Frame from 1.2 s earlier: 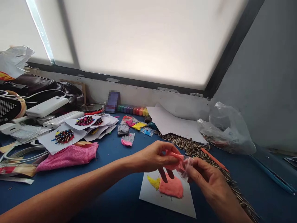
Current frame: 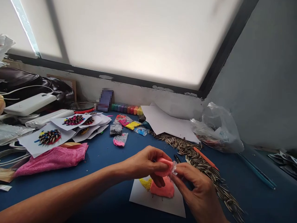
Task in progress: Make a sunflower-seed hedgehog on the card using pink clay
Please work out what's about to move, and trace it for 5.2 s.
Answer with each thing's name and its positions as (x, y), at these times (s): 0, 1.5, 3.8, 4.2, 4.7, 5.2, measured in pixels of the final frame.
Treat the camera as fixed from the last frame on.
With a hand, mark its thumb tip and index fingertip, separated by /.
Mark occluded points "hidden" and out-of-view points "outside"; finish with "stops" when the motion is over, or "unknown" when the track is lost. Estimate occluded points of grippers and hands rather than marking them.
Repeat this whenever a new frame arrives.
small plastic bag of salmon-pink clay: (166, 167) (167, 169) (139, 134) (136, 137) stops
small pinch of pink clay: hidden hidden hidden (177, 176) (172, 170) (177, 167)
left hand: (175, 168)/(174, 169) (180, 173)/(168, 169) (142, 134)/(146, 131) (182, 177)/(184, 184) (176, 167)/(171, 175) (175, 163)/(172, 178)
right hand: (172, 173)/(168, 176) (177, 177)/(174, 180) (177, 171)/(176, 166) (176, 174)/(178, 162) (171, 174)/(171, 165) (179, 167)/(176, 166)

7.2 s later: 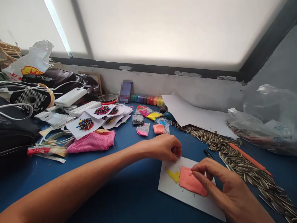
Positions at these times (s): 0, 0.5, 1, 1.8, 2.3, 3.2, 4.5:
small pinch of pink clay: (191, 172) (181, 167) (180, 168) (179, 169) hidden hidden hidden
right hand: (194, 171)/(194, 180) (184, 162)/(183, 171) (183, 163)/(180, 172) (199, 173)/(183, 168) (197, 177)/(178, 166) (199, 179)/(181, 168) (197, 181)/(181, 166)

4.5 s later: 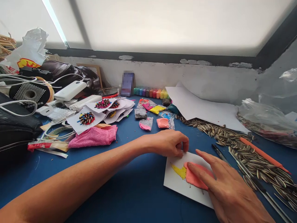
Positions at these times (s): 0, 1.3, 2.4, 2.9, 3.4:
left hand: (181, 156)/(185, 155) (179, 177)/(188, 156) stops
right hand: (205, 178)/(188, 162) (200, 181)/(190, 165) (207, 172)/(186, 165) (206, 171)/(186, 165) (218, 174)/(193, 162)

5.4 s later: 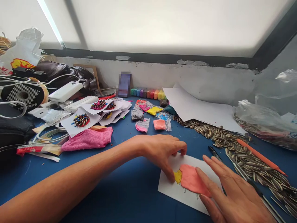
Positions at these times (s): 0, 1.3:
left hand: (174, 182)/(183, 158) (196, 200)/(194, 165)

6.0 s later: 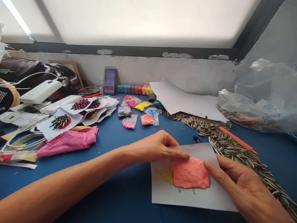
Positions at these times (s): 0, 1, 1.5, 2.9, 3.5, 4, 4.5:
white card with pink and yellow clay hedgehog: (188, 177) (183, 166) (182, 168) (172, 165) stops
left hand: (195, 162)/(172, 163) (188, 151)/(166, 153) (191, 154)/(166, 154) (172, 184)/(186, 149) (170, 183)/(185, 148) (171, 184)/(185, 148) (168, 184)/(187, 148)

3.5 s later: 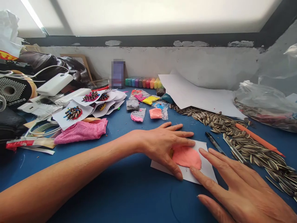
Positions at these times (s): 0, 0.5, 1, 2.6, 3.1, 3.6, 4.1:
right hand: (202, 191)/(191, 166) (196, 191)/(187, 164) (191, 188)/(181, 161) unknown

